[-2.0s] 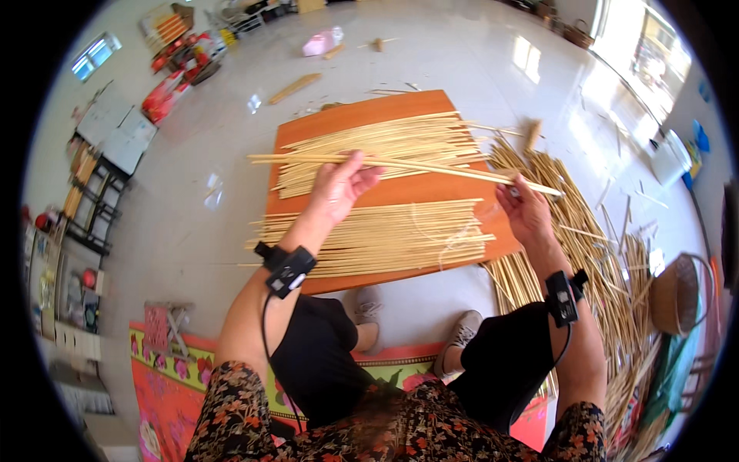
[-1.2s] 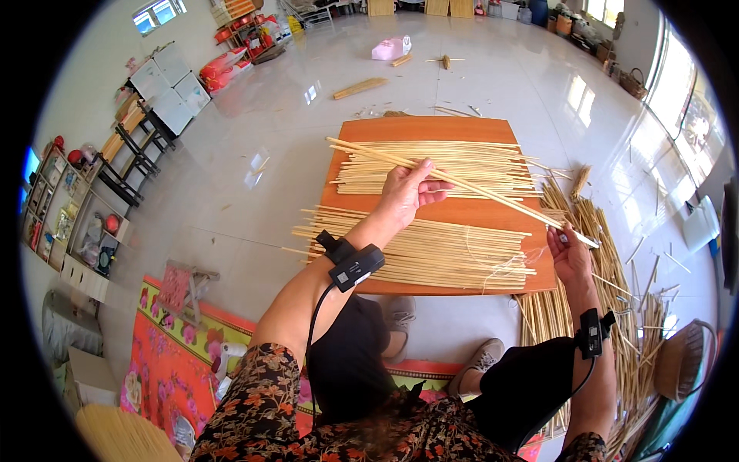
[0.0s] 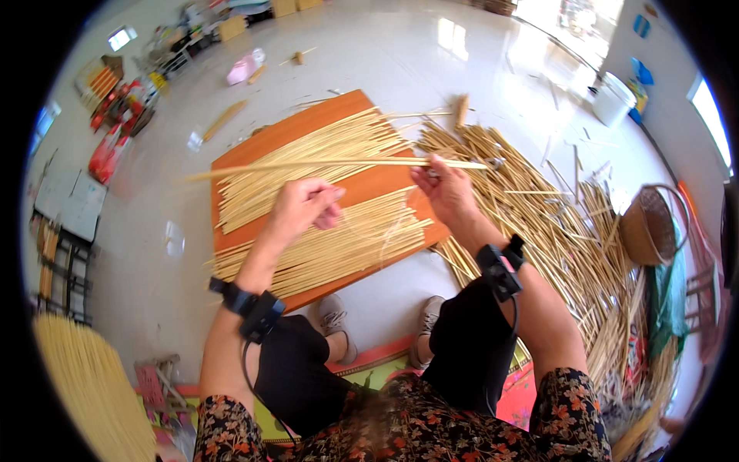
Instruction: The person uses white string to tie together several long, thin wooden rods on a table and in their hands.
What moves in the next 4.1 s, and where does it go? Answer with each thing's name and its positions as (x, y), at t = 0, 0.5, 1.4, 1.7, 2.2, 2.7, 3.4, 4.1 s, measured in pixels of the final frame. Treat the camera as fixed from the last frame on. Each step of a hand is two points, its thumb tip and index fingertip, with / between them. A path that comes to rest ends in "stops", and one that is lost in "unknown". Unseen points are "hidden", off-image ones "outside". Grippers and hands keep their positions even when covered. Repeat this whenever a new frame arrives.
pair of long thin wooden rods: (339, 162) (321, 167) (320, 169) (322, 169) (322, 169) (327, 169) (338, 168) (335, 170)
left hand: (337, 187)/(336, 196) (262, 164)/(278, 165) (257, 168)/(272, 169) (248, 171)/(267, 168) (252, 171)/(264, 171) (251, 174)/(261, 173) (245, 174)/(253, 172) (245, 173)/(255, 174)

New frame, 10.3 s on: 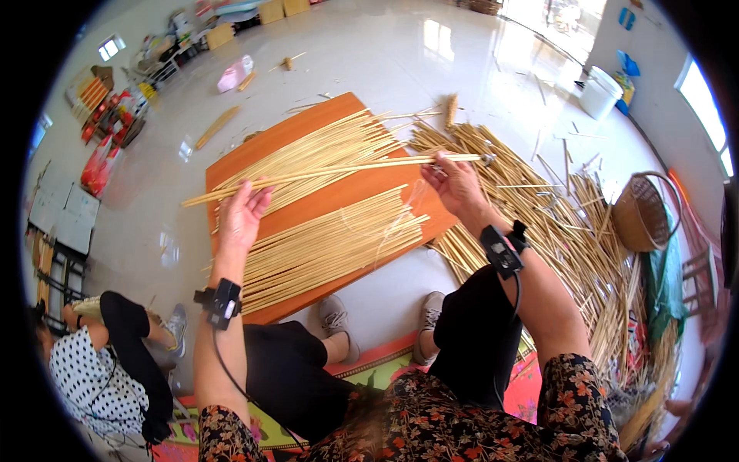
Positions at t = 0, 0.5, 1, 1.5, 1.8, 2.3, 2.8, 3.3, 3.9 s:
right hand: (442, 155)/(441, 156) (431, 158)/(424, 162) (434, 158)/(429, 162) (437, 160)/(436, 161) (440, 162)/(438, 162) stops

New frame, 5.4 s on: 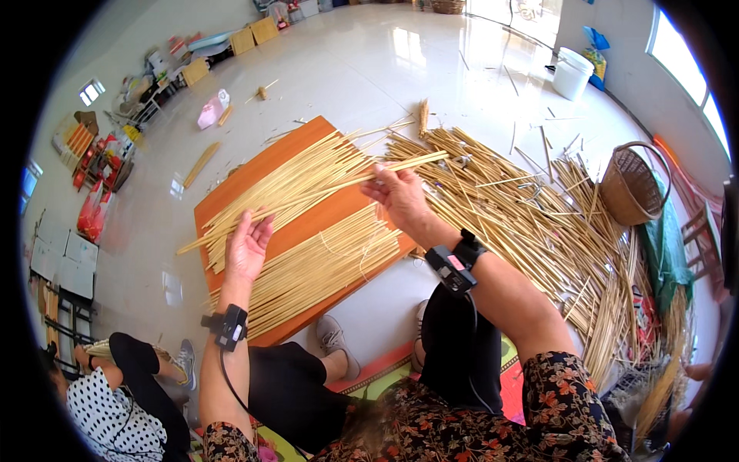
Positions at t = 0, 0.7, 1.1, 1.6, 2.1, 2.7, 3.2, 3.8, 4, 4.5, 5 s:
pair of long thin wooden rods: (314, 195) (308, 194) (248, 279) (324, 350) (338, 348) (320, 351) (341, 337) (334, 336) (335, 337) (345, 334) (367, 324)
left hand: (247, 214)/(254, 210) (254, 205)/(261, 201) (206, 305)/(212, 293) (291, 359)/(297, 351) (290, 392)/(299, 385) (263, 379)/(272, 370) (274, 381)/(285, 378) (259, 374)/(256, 368) (255, 379)/(256, 376) (258, 381)/(258, 379) (278, 377)/(278, 371)
right hand: (379, 167)/(379, 170) (366, 169)/(367, 170) (326, 233)/(322, 241) (393, 312)/(388, 308) (428, 288)/(426, 287) (429, 281)/(427, 279) (429, 275)/(427, 273) (425, 275)/(422, 274) (422, 275)/(420, 274) (422, 280)/(420, 277) (405, 295)/(402, 295)

